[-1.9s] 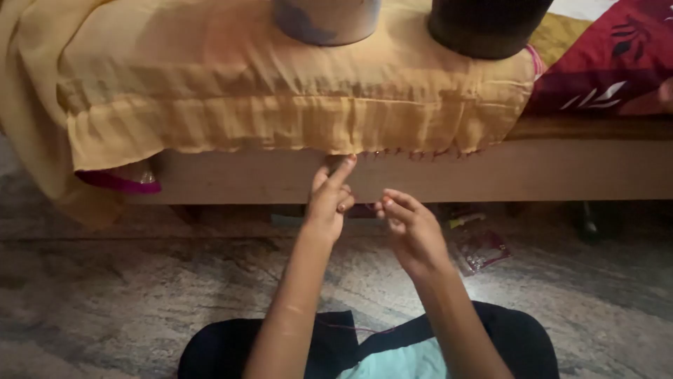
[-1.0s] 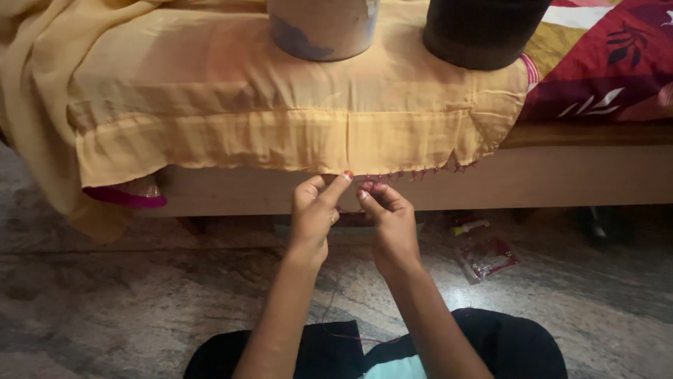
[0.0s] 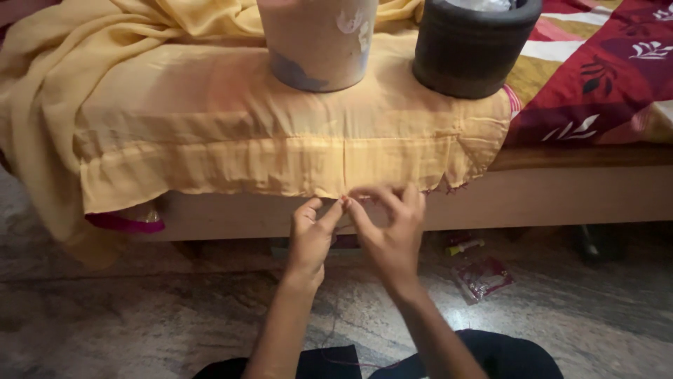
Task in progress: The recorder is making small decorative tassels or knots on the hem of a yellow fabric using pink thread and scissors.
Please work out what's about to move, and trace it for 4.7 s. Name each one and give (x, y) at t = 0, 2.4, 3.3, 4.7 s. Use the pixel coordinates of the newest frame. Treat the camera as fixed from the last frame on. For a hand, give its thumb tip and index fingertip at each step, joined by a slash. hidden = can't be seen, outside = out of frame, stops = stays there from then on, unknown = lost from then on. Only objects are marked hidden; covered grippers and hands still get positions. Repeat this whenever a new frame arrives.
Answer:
pink thread with needle: (346, 207) (400, 236) (361, 246) (363, 254)
left hand: (344, 199)/(346, 202) (343, 214)/(346, 210) (355, 267)/(350, 268) (350, 265)/(352, 263)

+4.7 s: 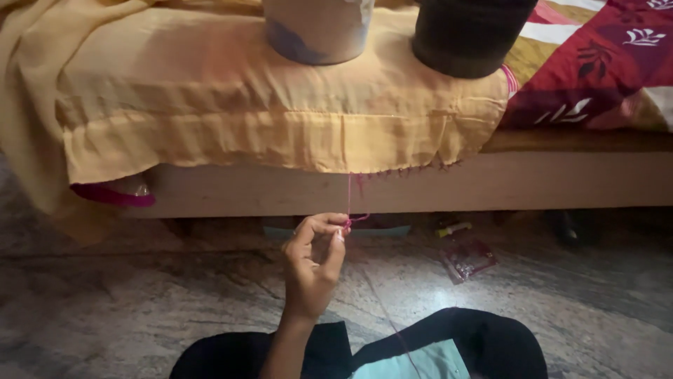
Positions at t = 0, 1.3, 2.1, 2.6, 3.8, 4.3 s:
pink thread with needle: (350, 224) (349, 205) (345, 191) (369, 178) (354, 184) (353, 191)
left hand: (338, 235)/(339, 233) (342, 206)/(344, 208) (338, 189)/(343, 198) (364, 175)/(365, 172) (348, 184)/(350, 181) (343, 197)/(346, 182)

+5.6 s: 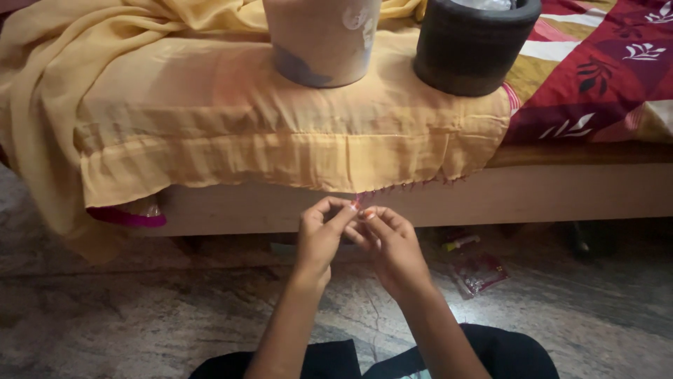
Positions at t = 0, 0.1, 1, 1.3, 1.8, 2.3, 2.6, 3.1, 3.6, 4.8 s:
pink thread with needle: (356, 208) (359, 215) (358, 210) (369, 201) (364, 200) (363, 200) (359, 200) (353, 213) (349, 220) (350, 208)
left hand: (353, 206)/(356, 208) (350, 209)/(353, 211) (352, 195)/(358, 208) (361, 209)/(364, 203) (356, 196)/(355, 193) (357, 198)/(355, 197) (354, 199)/(352, 198) (332, 221)/(334, 212) (341, 223)/(345, 222) (346, 210)/(349, 211)
right hand: (369, 213)/(365, 213) (369, 215)/(365, 215) (369, 231)/(355, 215) (374, 205)/(373, 203) (376, 201)/(376, 195) (376, 209)/(370, 198) (365, 209)/(365, 193) (364, 220)/(360, 219) (366, 204)/(360, 207) (360, 213)/(361, 205)

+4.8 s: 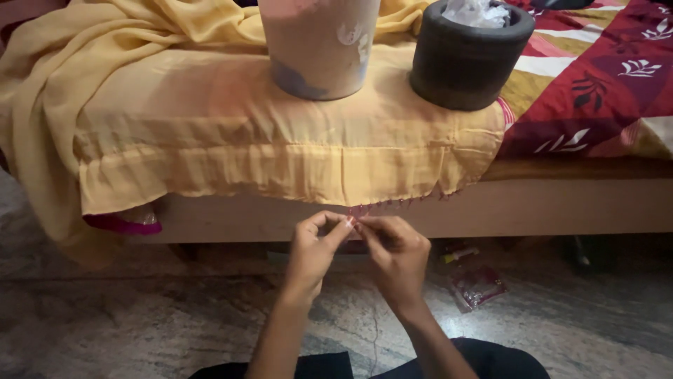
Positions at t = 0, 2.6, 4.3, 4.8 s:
pink thread with needle: (353, 219) (353, 222) (340, 206) (345, 206)
left hand: (349, 221)/(352, 222) (346, 221)/(352, 221) (343, 205)/(341, 199) (345, 203)/(349, 202)

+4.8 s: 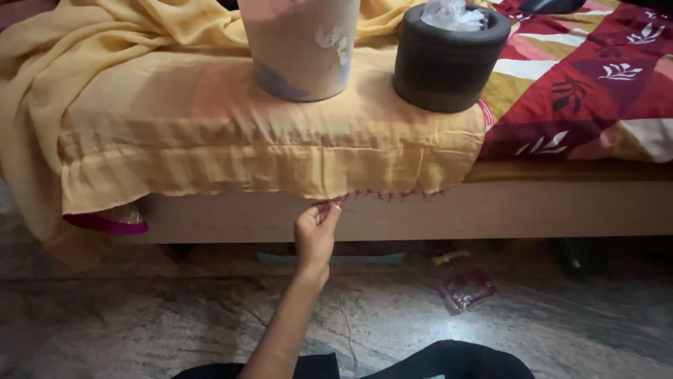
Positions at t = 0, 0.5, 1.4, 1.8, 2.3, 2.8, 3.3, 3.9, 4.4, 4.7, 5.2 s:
pink thread with needle: (335, 208) (363, 296) (369, 323) (439, 310) (376, 351) (382, 335) (380, 321) (374, 316) (368, 309) (366, 308) (357, 292)
left hand: (336, 206)/(340, 204) (364, 220)/(367, 213) (220, 245)/(220, 244) (263, 288)/(254, 287) (296, 312)/(288, 303) (349, 300)/(346, 290) (371, 310)/(373, 301) (358, 312)/(369, 310) (358, 307)/(362, 302) (361, 311)/(363, 302) (355, 291)/(351, 276)

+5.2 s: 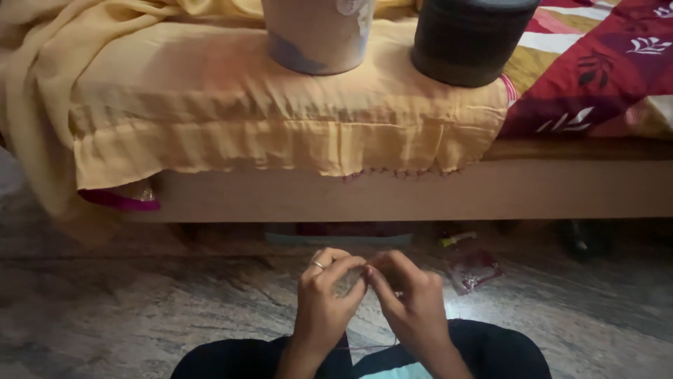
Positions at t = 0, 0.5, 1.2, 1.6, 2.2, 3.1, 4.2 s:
pink thread with needle: (366, 276) (349, 225) (340, 207) (340, 208) (337, 206) (339, 208) (336, 192)
left hand: (364, 275)/(360, 260) (331, 205)/(331, 199) (332, 191)/(332, 190) (331, 191)/(332, 189) (330, 193)/(332, 193) (330, 190)/(334, 194) (336, 189)/(340, 185)
right hand: (371, 269)/(371, 264) (394, 205)/(392, 200) (347, 205)/(345, 199) (345, 204)/(343, 199) (343, 205)/(341, 196) (343, 207)/(343, 202) (343, 189)/(348, 180)

